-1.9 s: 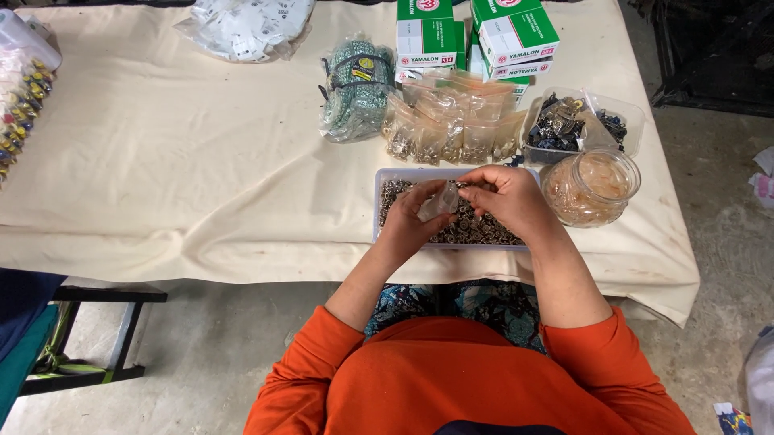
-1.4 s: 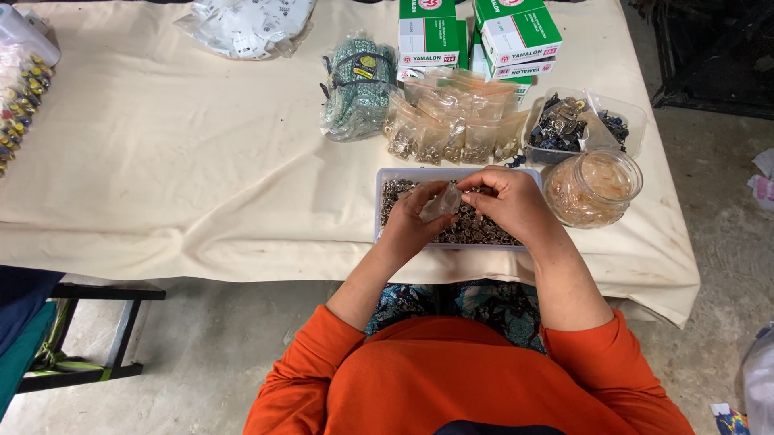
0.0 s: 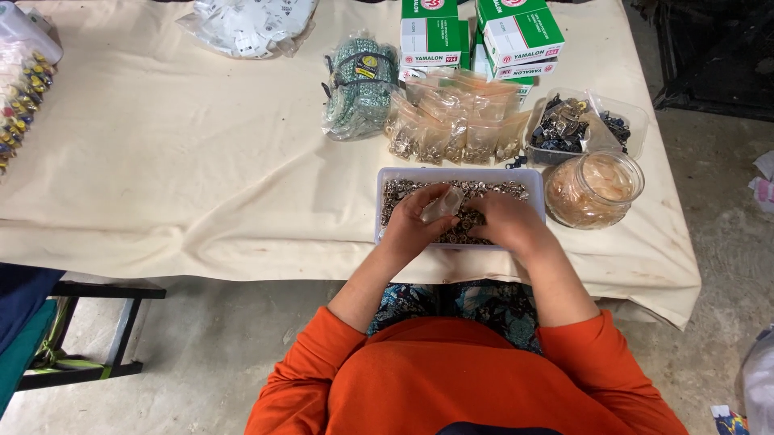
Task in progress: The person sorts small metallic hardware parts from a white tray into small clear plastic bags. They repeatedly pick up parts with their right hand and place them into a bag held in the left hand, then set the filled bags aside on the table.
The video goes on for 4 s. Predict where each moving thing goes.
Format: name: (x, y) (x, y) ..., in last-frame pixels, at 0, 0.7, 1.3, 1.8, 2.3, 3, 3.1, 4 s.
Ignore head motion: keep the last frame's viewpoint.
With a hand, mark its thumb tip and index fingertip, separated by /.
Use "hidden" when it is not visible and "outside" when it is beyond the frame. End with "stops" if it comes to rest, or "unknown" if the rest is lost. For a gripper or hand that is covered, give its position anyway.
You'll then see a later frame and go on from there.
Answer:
right hand: (469, 231)/(465, 210) (482, 194)/(474, 183) (462, 198)/(454, 190) (468, 213)/(462, 198) (450, 233)/(448, 217) (472, 197)/(468, 190) (470, 198)/(465, 192) (465, 201)/(458, 194)

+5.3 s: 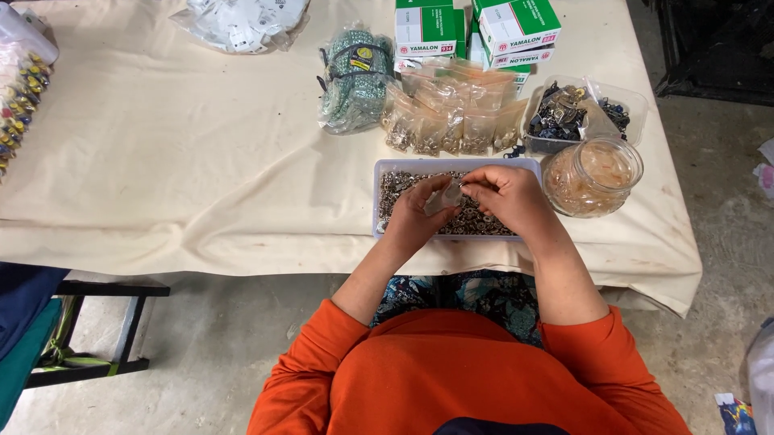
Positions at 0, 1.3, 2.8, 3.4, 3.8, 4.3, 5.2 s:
right hand: (467, 190)/(465, 180) (474, 229)/(478, 211) (460, 192)/(454, 184) (480, 222)/(471, 209) (483, 192)/(476, 184) (469, 192)/(467, 182) (465, 193)/(462, 181)

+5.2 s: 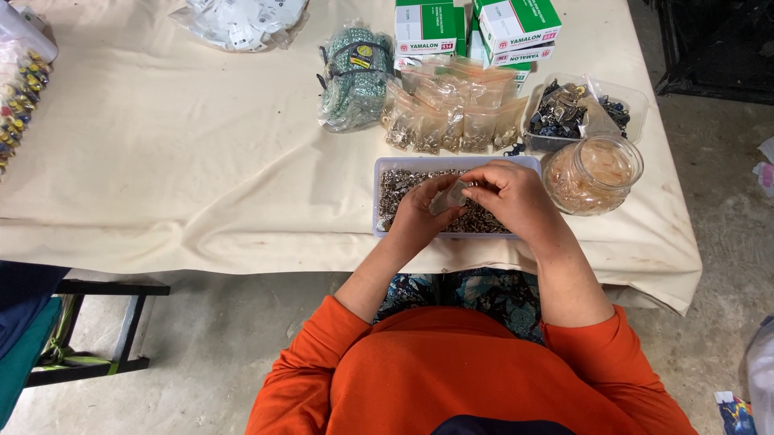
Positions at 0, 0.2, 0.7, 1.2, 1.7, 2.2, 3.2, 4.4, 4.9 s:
right hand: (465, 190)/(461, 179) (464, 191)/(460, 179) (456, 218)/(455, 200) (479, 192)/(474, 186) (493, 181)/(485, 175) (474, 186)/(466, 179) (472, 186)/(463, 181) (485, 193)/(480, 185) (466, 197)/(458, 181)

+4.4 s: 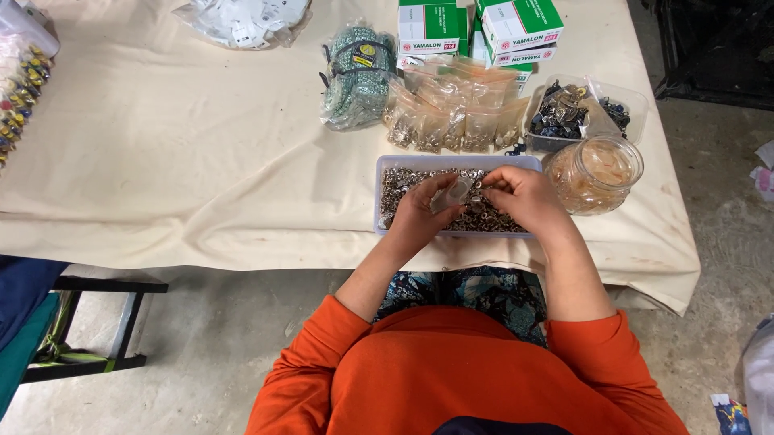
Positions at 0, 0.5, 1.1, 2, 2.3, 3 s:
right hand: (487, 192)/(482, 183) (469, 195)/(460, 179) (477, 186)/(474, 179) (466, 189)/(457, 169) (457, 262)/(450, 266) (433, 263)/(432, 266)

